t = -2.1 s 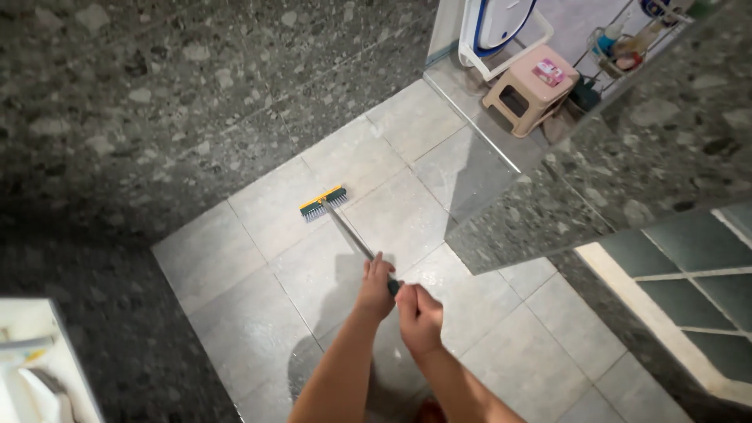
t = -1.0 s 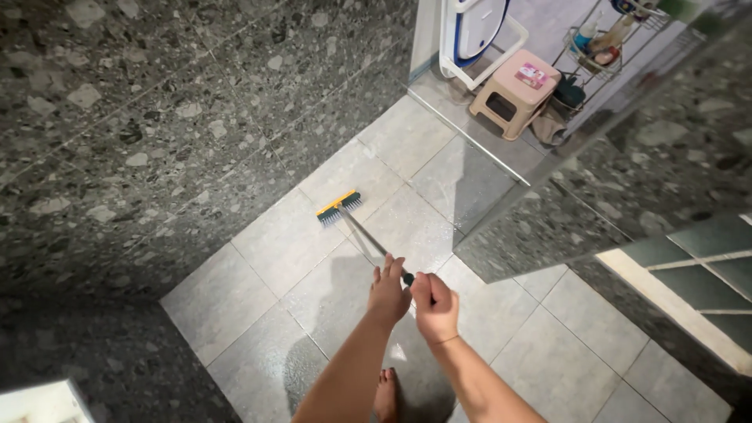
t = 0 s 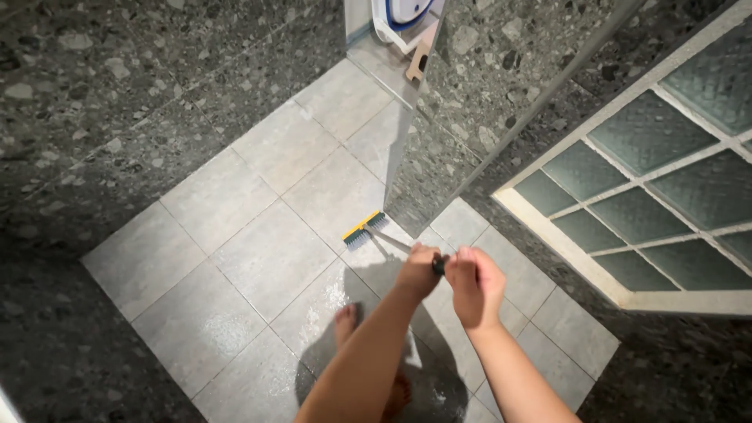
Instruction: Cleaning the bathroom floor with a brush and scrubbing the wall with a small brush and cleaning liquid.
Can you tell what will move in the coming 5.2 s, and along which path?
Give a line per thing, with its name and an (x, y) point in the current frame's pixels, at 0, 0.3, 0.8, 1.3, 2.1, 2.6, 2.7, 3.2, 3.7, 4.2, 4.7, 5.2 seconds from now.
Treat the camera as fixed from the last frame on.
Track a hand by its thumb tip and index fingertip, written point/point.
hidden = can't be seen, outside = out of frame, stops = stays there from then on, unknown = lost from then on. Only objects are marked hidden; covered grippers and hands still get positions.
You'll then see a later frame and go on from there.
long-handled floor brush with yellow and green head: (395, 243) (382, 220) (315, 137) (311, 122) (356, 169) (353, 165) (343, 158) (370, 186) (370, 223) (320, 275) (230, 309) (236, 313)
left hand: (445, 258)/(438, 264) (425, 248)/(420, 252) (358, 177)/(352, 174) (360, 151)/(352, 161) (405, 194)/(406, 193) (384, 200)/(380, 202) (374, 190)/(373, 191) (381, 221)/(379, 215) (384, 270)/(380, 272) (357, 316)/(353, 316) (285, 338)/(283, 333) (291, 339)/(289, 326)
right hand: (462, 251)/(452, 271) (446, 235)/(436, 245) (357, 161)/(355, 170) (347, 108)/(344, 119) (422, 148)/(413, 155) (394, 169)/(389, 175) (377, 183)/(371, 187) (370, 218)/(367, 223) (363, 275)/(360, 280) (349, 341)/(345, 346) (273, 358)/(266, 370) (275, 332)/(273, 330)

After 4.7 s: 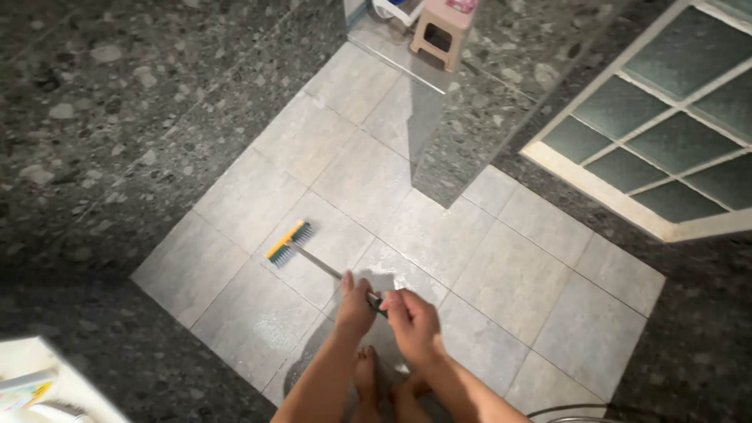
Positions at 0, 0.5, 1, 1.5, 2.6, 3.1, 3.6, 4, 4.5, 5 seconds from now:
long-handled floor brush with yellow and green head: (327, 268) (340, 266) (349, 257) (442, 295) (411, 270) (401, 281) (360, 294) (384, 276) (342, 321) (316, 363)
left hand: (374, 293)/(370, 289) (387, 288)/(381, 278) (393, 266)/(392, 265) (476, 290)/(481, 295) (451, 255)/(449, 263) (439, 268)/(436, 280) (406, 297)/(405, 298) (427, 262)/(423, 265) (387, 307)/(380, 304) (356, 344)/(345, 345)
right hand: (390, 295)/(384, 308) (399, 264)/(394, 264) (412, 260)/(405, 271) (566, 306)/(543, 312) (493, 245)/(494, 275) (474, 271)/(476, 295) (451, 318)/(448, 338) (464, 252)/(473, 276) (408, 295)/(425, 311) (380, 355)/(383, 357)

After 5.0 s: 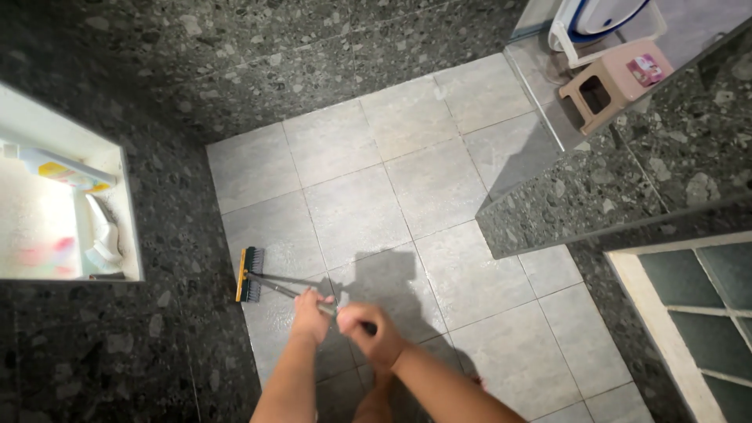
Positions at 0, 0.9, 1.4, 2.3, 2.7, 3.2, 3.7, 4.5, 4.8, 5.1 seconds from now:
long-handled floor brush with yellow and green head: (289, 293) (484, 267) (397, 269) (329, 269) (431, 224) (529, 214) (524, 214) (513, 276) (586, 339) (581, 344)
left hand: (329, 305)/(320, 299) (519, 257)/(509, 265) (429, 267)/(424, 266) (377, 246)/(373, 256) (471, 220)/(465, 230) (547, 232)/(543, 228) (555, 246)/(546, 241) (546, 325)/(531, 324) (607, 385)/(613, 388) (598, 390)/(590, 391)
right hand: (344, 323)/(345, 327) (616, 251)/(627, 278) (476, 260)/(487, 283) (384, 218)/(399, 241) (520, 201)/(535, 231) (657, 216)/(640, 244) (638, 243)/(616, 266) (627, 369)/(607, 388) outside outside

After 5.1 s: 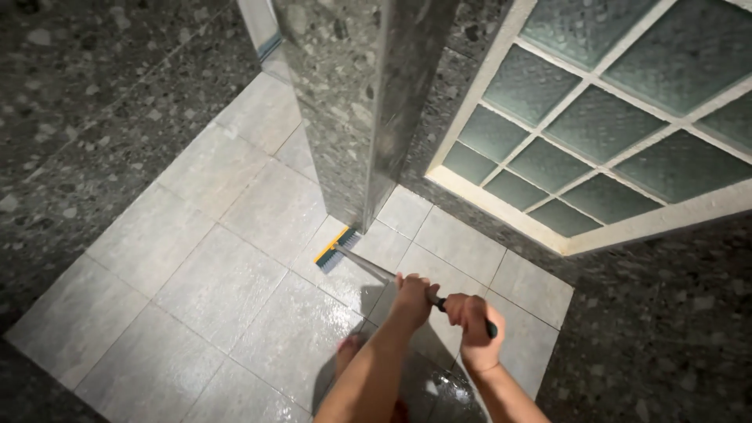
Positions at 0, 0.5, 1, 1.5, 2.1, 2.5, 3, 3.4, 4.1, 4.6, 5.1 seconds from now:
long-handled floor brush with yellow and green head: (387, 274) (359, 247) (377, 250) (397, 258) (448, 299) (431, 286) (390, 244) (366, 277) (366, 240) (359, 202) (365, 189)
left hand: (435, 289)/(434, 293) (394, 273)/(396, 274) (417, 272)/(412, 275) (431, 272)/(437, 272) (475, 334)/(474, 333) (407, 326)/(433, 335) (380, 296)/(384, 298) (387, 321)/(379, 319) (342, 298)/(352, 296) (363, 254)/(361, 248) (376, 244)/(367, 241)
right hand: (474, 300)/(467, 323) (431, 281)/(428, 302) (460, 271)/(455, 293) (480, 264)/(480, 285) (543, 355)/(521, 367) (459, 367)/(447, 379) (371, 292)/(363, 295) (383, 318)/(365, 330) (327, 293)/(322, 289) (356, 240)/(348, 240) (372, 231)/(354, 242)

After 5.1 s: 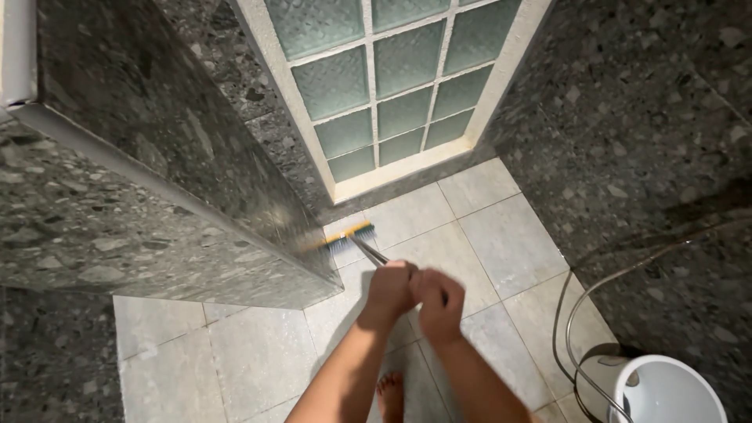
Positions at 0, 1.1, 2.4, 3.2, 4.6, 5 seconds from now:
long-handled floor brush with yellow and green head: (374, 254) (402, 271) (392, 265) (417, 218) (337, 169) (344, 203)
left hand: (426, 276)/(416, 282) (463, 313)/(455, 313) (427, 308)/(429, 296) (429, 215)/(424, 211) (391, 184)/(366, 175) (440, 200)/(417, 184)
right hand: (428, 275)/(426, 297) (491, 315)/(485, 339) (440, 322)/(434, 328) (423, 222)/(438, 189) (361, 132)/(366, 118) (460, 169)/(463, 165)

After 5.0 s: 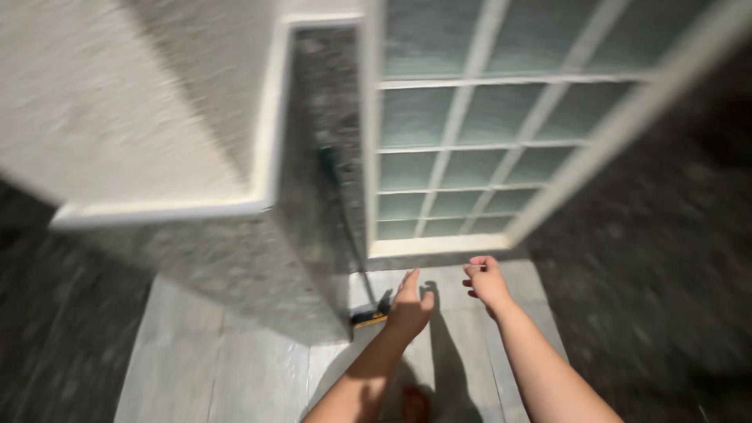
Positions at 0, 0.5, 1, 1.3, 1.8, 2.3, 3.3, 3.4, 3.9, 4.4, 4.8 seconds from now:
left hand: (429, 293)/(415, 269) (528, 397)/(533, 373) outside outside outside unknown
right hand: (465, 266)/(472, 262) outside/(595, 418) outside outside unknown

